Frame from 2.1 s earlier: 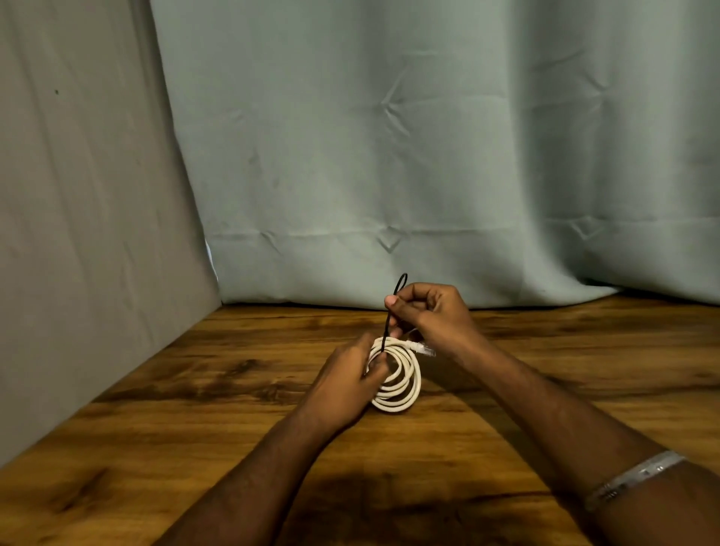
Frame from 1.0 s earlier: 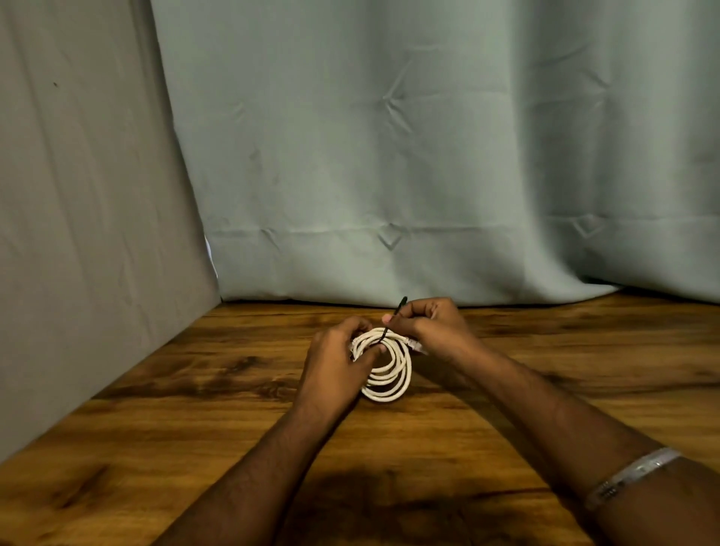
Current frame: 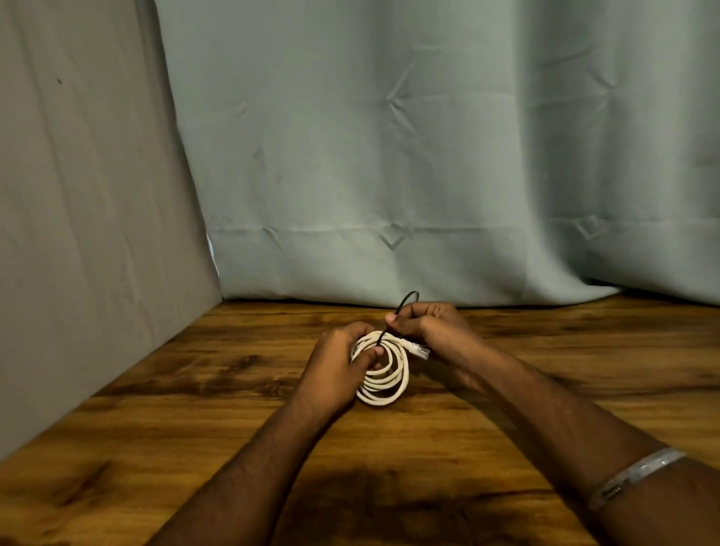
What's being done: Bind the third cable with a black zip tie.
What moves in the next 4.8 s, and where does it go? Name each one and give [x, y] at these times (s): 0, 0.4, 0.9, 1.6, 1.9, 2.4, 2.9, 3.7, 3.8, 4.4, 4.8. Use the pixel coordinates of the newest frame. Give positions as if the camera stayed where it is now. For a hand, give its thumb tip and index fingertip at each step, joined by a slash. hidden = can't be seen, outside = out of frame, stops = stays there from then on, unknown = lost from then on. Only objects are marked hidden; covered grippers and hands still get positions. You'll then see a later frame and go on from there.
coiled white cable: [382, 367] [385, 367] [381, 369] [393, 366] [412, 372] [407, 366] [410, 366] [391, 353] [388, 347] [380, 361] [391, 351]
black zip tie: [390, 321] [391, 324] [384, 320] [394, 302] [414, 295] [408, 302] [415, 334] [380, 328] [378, 321] [388, 323] [395, 325]
left hand: [382, 348]/[386, 343] [382, 348]/[385, 336] [372, 353]/[379, 337] [390, 336]/[398, 335] [413, 346]/[409, 344] [407, 341]/[406, 327] [399, 350]/[415, 318] [383, 330]/[395, 337] [379, 326]/[392, 335] [365, 331]/[382, 340] [385, 321]/[393, 312]
right hand: [381, 321]/[387, 328] [382, 324]/[387, 331] [381, 329]/[380, 325] [384, 309]/[388, 319] [404, 296]/[417, 308] [405, 292]/[405, 305] [384, 329]/[377, 339] [378, 332]/[389, 283] [384, 329]/[381, 282] [372, 335]/[366, 327] [394, 305]/[393, 311]

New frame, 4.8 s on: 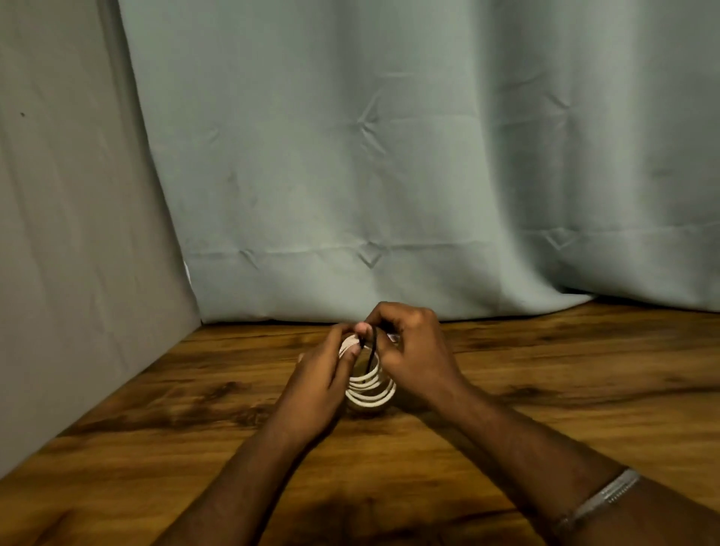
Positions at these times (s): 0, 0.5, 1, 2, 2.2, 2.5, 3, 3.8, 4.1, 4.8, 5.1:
coiled white cable: [368, 374] [371, 394] [376, 388] [366, 380] [373, 380] [367, 379] [372, 376] [363, 365] stops
black zip tie: [371, 347] [366, 365] [380, 352] [358, 351] [364, 350] [356, 345] [364, 356] [361, 335] stops
left hand: [361, 344]/[369, 333] [365, 361]/[372, 356] [379, 359]/[373, 332] [363, 353]/[368, 352] [366, 355]/[376, 356] [366, 344]/[372, 356] [355, 353]/[374, 366] [350, 340]/[355, 342] [341, 338]/[345, 341] [346, 342]/[349, 341] [352, 346]/[357, 341]
right hand: [369, 327]/[368, 333] [356, 340]/[368, 346] [369, 346]/[365, 355] [356, 367]/[358, 339] [363, 360]/[362, 319] [355, 361]/[354, 338] [356, 353]/[353, 342] [369, 320]/[373, 310] [374, 326]/[373, 329] [366, 331]/[365, 332] [365, 336]/[361, 330]

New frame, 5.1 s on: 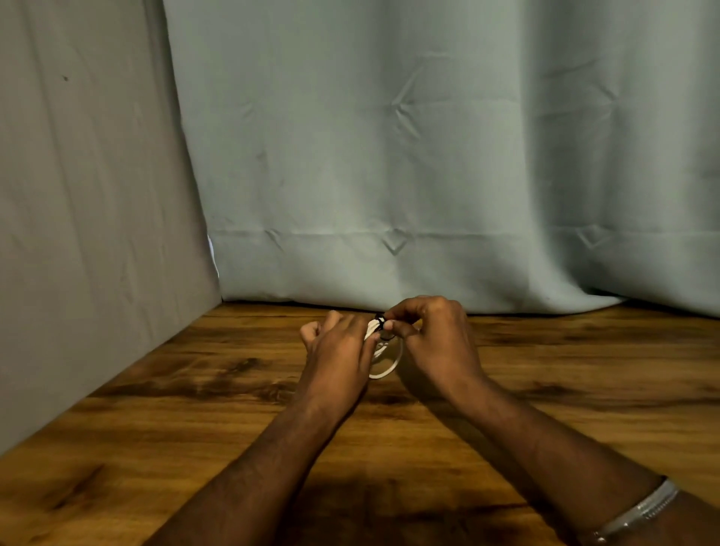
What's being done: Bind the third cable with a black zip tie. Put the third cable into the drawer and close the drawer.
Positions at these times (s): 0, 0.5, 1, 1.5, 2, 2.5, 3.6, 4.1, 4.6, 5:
coiled white cable: [382, 348] [378, 349] [381, 354] [381, 355] [378, 345] [385, 334] [366, 342] [507, 380] outside hidden
black zip tie: [381, 322] [380, 319] [374, 318] [369, 317] [364, 317] [378, 308] [359, 320] [485, 345] outside outside
left hand: [376, 329]/[381, 325] [369, 330]/[369, 334] [376, 341]/[380, 336] [369, 336]/[378, 331] [360, 317]/[371, 320] [368, 324]/[363, 313] [346, 343]/[342, 336] [474, 375]/[463, 363] outside unknown
right hand: [389, 321]/[386, 315] [365, 323]/[381, 333] [378, 327]/[395, 343] [366, 320]/[364, 338] [391, 320]/[376, 316] [390, 316]/[385, 308] [384, 339]/[384, 335] [532, 376]/[529, 373] outside unknown

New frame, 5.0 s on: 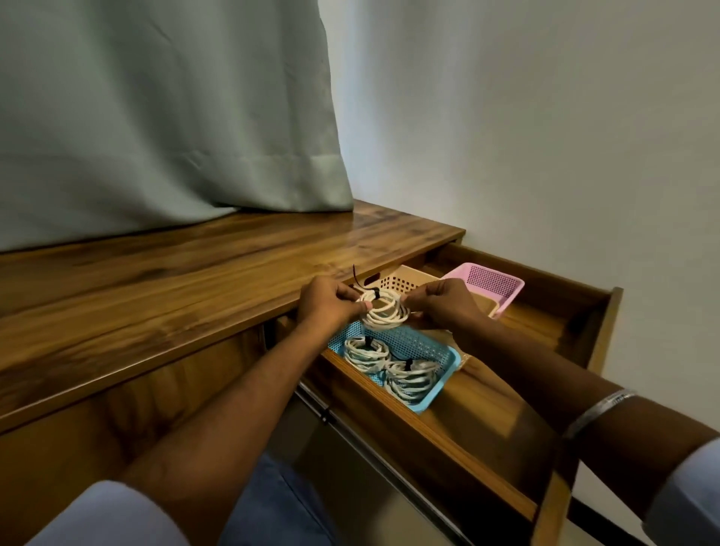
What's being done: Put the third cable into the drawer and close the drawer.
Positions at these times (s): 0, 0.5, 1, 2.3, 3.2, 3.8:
coiled white cable: [382, 308] [372, 344] stops
black zip tie: [375, 293] [370, 329] stops
wooden drawer: [472, 377] [472, 377] [472, 377] hidden [437, 369] [407, 344]
left hand: [369, 308]/[361, 301] [367, 328]/[356, 323] [283, 251]/[279, 252] outside [631, 488]/[614, 388] [497, 388]/[515, 328]
right hand: [408, 304]/[406, 308] [398, 334]/[403, 335] [322, 247]/[329, 234] outside [587, 317]/[634, 306] [527, 295]/[528, 299]

